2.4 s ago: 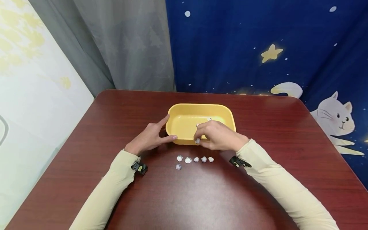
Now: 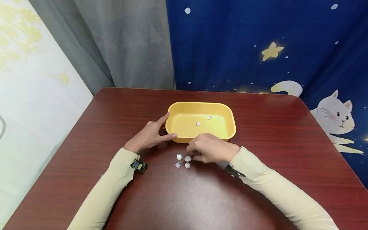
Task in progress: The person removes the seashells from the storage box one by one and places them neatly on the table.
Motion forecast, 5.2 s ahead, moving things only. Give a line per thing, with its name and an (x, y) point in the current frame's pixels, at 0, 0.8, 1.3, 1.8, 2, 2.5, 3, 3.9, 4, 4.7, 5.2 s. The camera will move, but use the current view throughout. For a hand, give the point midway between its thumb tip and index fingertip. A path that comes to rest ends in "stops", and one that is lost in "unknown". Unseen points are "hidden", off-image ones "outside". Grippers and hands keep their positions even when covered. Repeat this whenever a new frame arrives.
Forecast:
right hand: (188, 160) (201, 133) (199, 117) (198, 110) (198, 111) (205, 115) (208, 117) (206, 118) stops

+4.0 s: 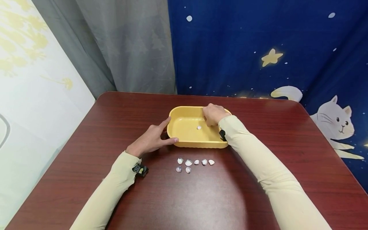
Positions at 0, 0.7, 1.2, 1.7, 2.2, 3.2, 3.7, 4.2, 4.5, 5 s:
small cream seashell: hidden hidden (210, 121) (210, 129) (205, 144) (197, 168) stops
right hand: (207, 122) (206, 120) (205, 123) (205, 130) (202, 145) (195, 169) (196, 170) (195, 171) (197, 165) (200, 138)

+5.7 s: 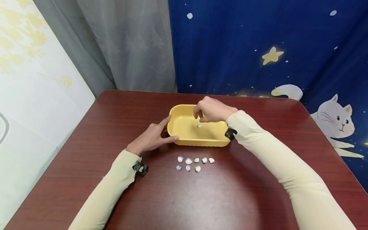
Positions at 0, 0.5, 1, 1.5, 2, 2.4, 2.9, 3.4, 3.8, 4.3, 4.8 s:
small white seashell: (200, 126) (200, 126) (199, 126) (200, 126) (201, 126) (200, 126) (200, 123) (200, 123) (204, 127) (208, 138) (208, 160)
right hand: (195, 120) (195, 126) (198, 126) (198, 126) (198, 126) (198, 126) (197, 123) (197, 123) (201, 128) (205, 141) (206, 162)

